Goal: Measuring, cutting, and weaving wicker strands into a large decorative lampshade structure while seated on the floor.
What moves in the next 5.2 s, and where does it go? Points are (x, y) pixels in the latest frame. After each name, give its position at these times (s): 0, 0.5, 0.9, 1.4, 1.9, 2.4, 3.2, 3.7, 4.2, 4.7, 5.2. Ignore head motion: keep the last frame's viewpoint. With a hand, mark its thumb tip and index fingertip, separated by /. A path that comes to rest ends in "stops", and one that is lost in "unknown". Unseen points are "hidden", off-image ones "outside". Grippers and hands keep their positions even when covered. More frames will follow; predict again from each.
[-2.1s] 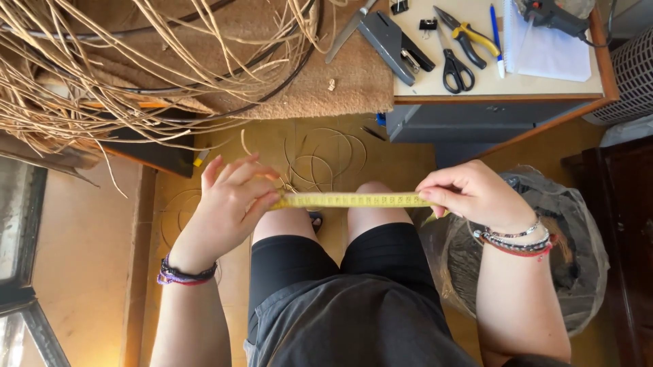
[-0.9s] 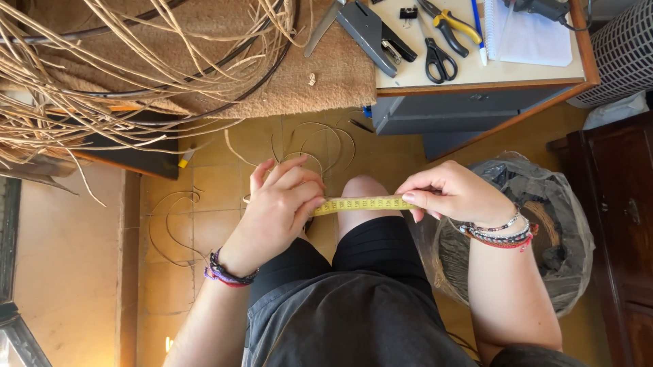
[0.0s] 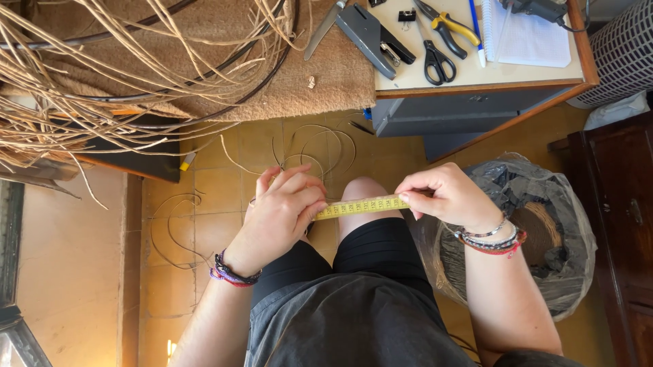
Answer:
yellow measuring tape: (362, 206) (374, 241) (392, 232) (396, 217) (358, 163) stops
black-handled scissors: (433, 53) (433, 53) (433, 53) (433, 53) (433, 53) (426, 65) (372, 154) (390, 122) (421, 40) (423, 29) (423, 29)
bunch of tan wicker strands: (359, 200) (362, 238) (387, 224) (389, 191) (359, 131) (349, 107) (362, 140) (358, 128) (356, 127) (343, 126) (341, 138)
left hand: (328, 204)/(315, 211) (339, 252)/(338, 247) (384, 219)/(384, 211) (388, 187)/(380, 196) (355, 139)/(356, 144) (339, 116)/(345, 127) (358, 145)/(360, 156) (353, 134)/(356, 153) (354, 134)/(360, 152) (339, 119)/(348, 116) (331, 116)/(333, 124)
right hand: (405, 196)/(405, 208) (414, 229)/(417, 239) (401, 228)/(401, 234) (393, 189)/(399, 199) (418, 75)/(419, 72) (435, 88)/(444, 68) (368, 194)/(369, 172) (383, 158)/(381, 144) (423, 61)/(424, 54) (371, 143)/(353, 147) (362, 156)/(368, 180)

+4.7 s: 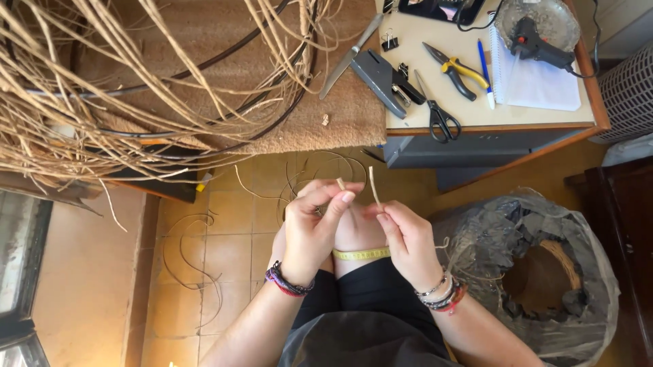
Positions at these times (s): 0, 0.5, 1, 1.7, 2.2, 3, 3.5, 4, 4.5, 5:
black-handled scissors: (436, 110) (436, 110) (436, 110) (436, 110) (436, 110) (436, 110) (436, 110) (433, 104) (425, 174) (372, 220)
bunch of tan wicker strands: (355, 196) (352, 208) (364, 222) (360, 214) (353, 184) (373, 215) (366, 208) (358, 178) (335, 183) (361, 211)
left hand: (352, 194)/(360, 190) (343, 190)/(345, 197) (323, 211)/(319, 164) (338, 221)/(333, 173) (250, 208)/(249, 198) (385, 242)/(378, 183) (342, 218)/(333, 208) (355, 186)/(352, 199) (329, 190)/(334, 207) (359, 219)/(364, 237)
right hand: (383, 212)/(365, 214) (373, 224)/(379, 249) (392, 219)/(393, 229) (380, 216)/(378, 215) (438, 198)/(430, 198) (379, 216)/(384, 227) (405, 201)/(409, 211) (440, 127)/(447, 105) (428, 205)/(426, 181) (374, 264)/(375, 245)

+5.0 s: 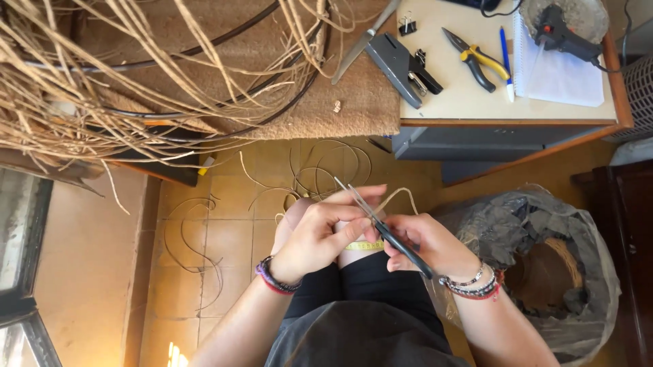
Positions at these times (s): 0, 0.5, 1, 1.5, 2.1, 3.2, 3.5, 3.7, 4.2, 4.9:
black-handled scissors: (382, 226) (412, 183) (441, 105) (448, 109) stops
bunch of tan wicker strands: (369, 215) (367, 210) (364, 214) (334, 188) (353, 188) (377, 211) (341, 185) (352, 193) (347, 185) (362, 202)
left hand: (367, 224)/(372, 242) (362, 219)/(371, 233) (356, 222)/(369, 236) (325, 175)/(347, 173) (266, 172)/(286, 165) (348, 222)/(357, 205) (221, 199)/(221, 198) (286, 193)/(291, 182) (268, 191)/(261, 194) (287, 214)/(282, 203)
right hand: (380, 269)/(382, 248) (393, 209)/(402, 195) (445, 120)/(450, 104) (359, 213)/(353, 220) (390, 212)/(386, 221) (397, 203)/(394, 214) (466, 190)/(461, 202) (424, 196)/(414, 199) (443, 191)/(435, 203) (447, 206)/(444, 213)

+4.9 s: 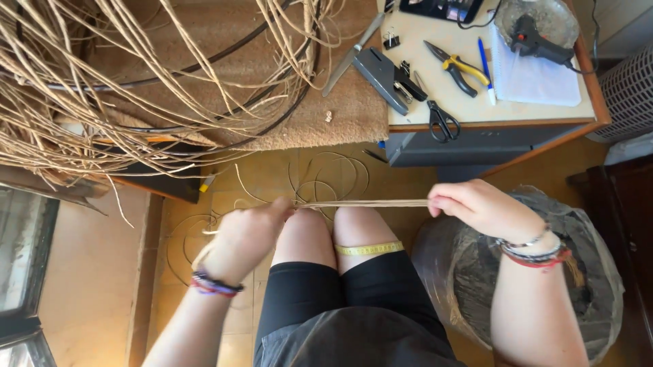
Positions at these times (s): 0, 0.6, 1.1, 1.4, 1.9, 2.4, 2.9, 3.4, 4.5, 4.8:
black-handled scissors: (436, 112) (436, 112) (435, 113) (416, 191) (382, 210) (423, 176) (437, 108) (437, 117) stops
bunch of tan wicker strands: (357, 204) (379, 195) (359, 176) (329, 172) (363, 207) (366, 204) (374, 226) (342, 183) (357, 221) (375, 209)
left hand: (286, 217)/(281, 207) (386, 203)/(378, 201) (350, 185)/(354, 199) (324, 181)/(330, 192) (358, 218)/(353, 228) (362, 217)/(368, 231) (366, 240)/(377, 245) (338, 185)/(356, 183) (289, 223)/(277, 180) (321, 221)/(326, 214)
right hand: (440, 205)/(437, 212) (387, 193)/(386, 199) (440, 137)/(451, 118) (421, 205)/(412, 181) (381, 238)/(379, 227) (412, 201)/(416, 177) (447, 125)/(446, 118) (371, 229)/(365, 230) (408, 214)/(402, 221) (422, 205)/(412, 206)

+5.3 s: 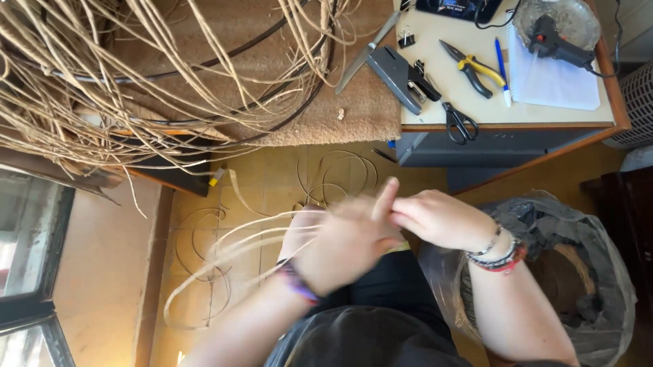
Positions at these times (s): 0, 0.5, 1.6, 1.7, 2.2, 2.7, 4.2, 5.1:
black-handled scissors: (453, 114) (453, 114) (453, 114) (453, 114) (447, 115) (452, 148) (451, 128) (451, 113)
bunch of tan wicker strands: (316, 222) (356, 202) (382, 218) (381, 216) (383, 188) (354, 175) (378, 203) (352, 176)
left hand: (388, 232)/(384, 180) (285, 218)/(283, 212) (367, 228)/(356, 230) (359, 222)/(349, 220) (376, 196)/(371, 203) (348, 184)/(345, 201) (373, 218)/(375, 234) (350, 180)/(372, 178)
right hand: (399, 218)/(401, 221) (440, 204)/(430, 208) (411, 217)/(395, 213) (419, 213)/(407, 216) (445, 140)/(450, 126) (447, 172)/(454, 151) (446, 153)/(458, 134) (368, 214)/(373, 234)

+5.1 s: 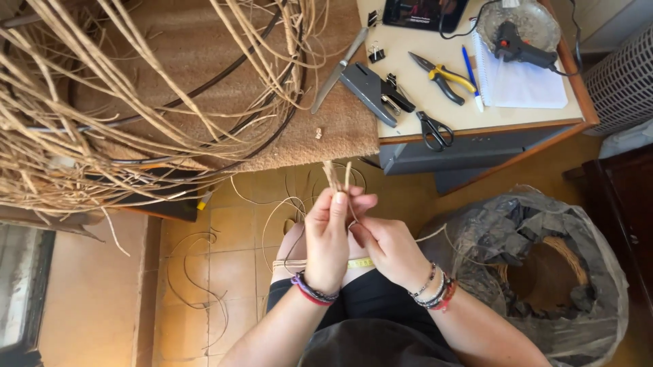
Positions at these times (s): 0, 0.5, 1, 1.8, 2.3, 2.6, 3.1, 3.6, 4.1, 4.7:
black-handled scissors: (428, 122) (428, 122) (428, 122) (428, 122) (428, 122) (428, 122) (428, 122) (428, 122) (441, 124) (392, 211)
bunch of tan wicker strands: (338, 189) (316, 204) (350, 227) (341, 194) (353, 187) (343, 204) (359, 197) (382, 200) (348, 183) (365, 207)
left hand: (336, 193)/(357, 190) (276, 170)/(292, 176) (183, 214)/(186, 207) (249, 212)/(250, 208) (281, 209)/(286, 195) (286, 229)/(294, 206) (310, 208)/(309, 210) (379, 209)/(368, 201) (347, 193)/(349, 195) (361, 216)/(356, 217)
right hand: (356, 226)/(363, 245) (360, 235)/(358, 249) (442, 212)/(446, 226) (438, 194)/(420, 188) (425, 190)/(420, 198) (401, 203)/(388, 202) (419, 190)/(401, 187) (395, 182)/(398, 180) (445, 147)/(455, 132) (387, 255)/(383, 223)

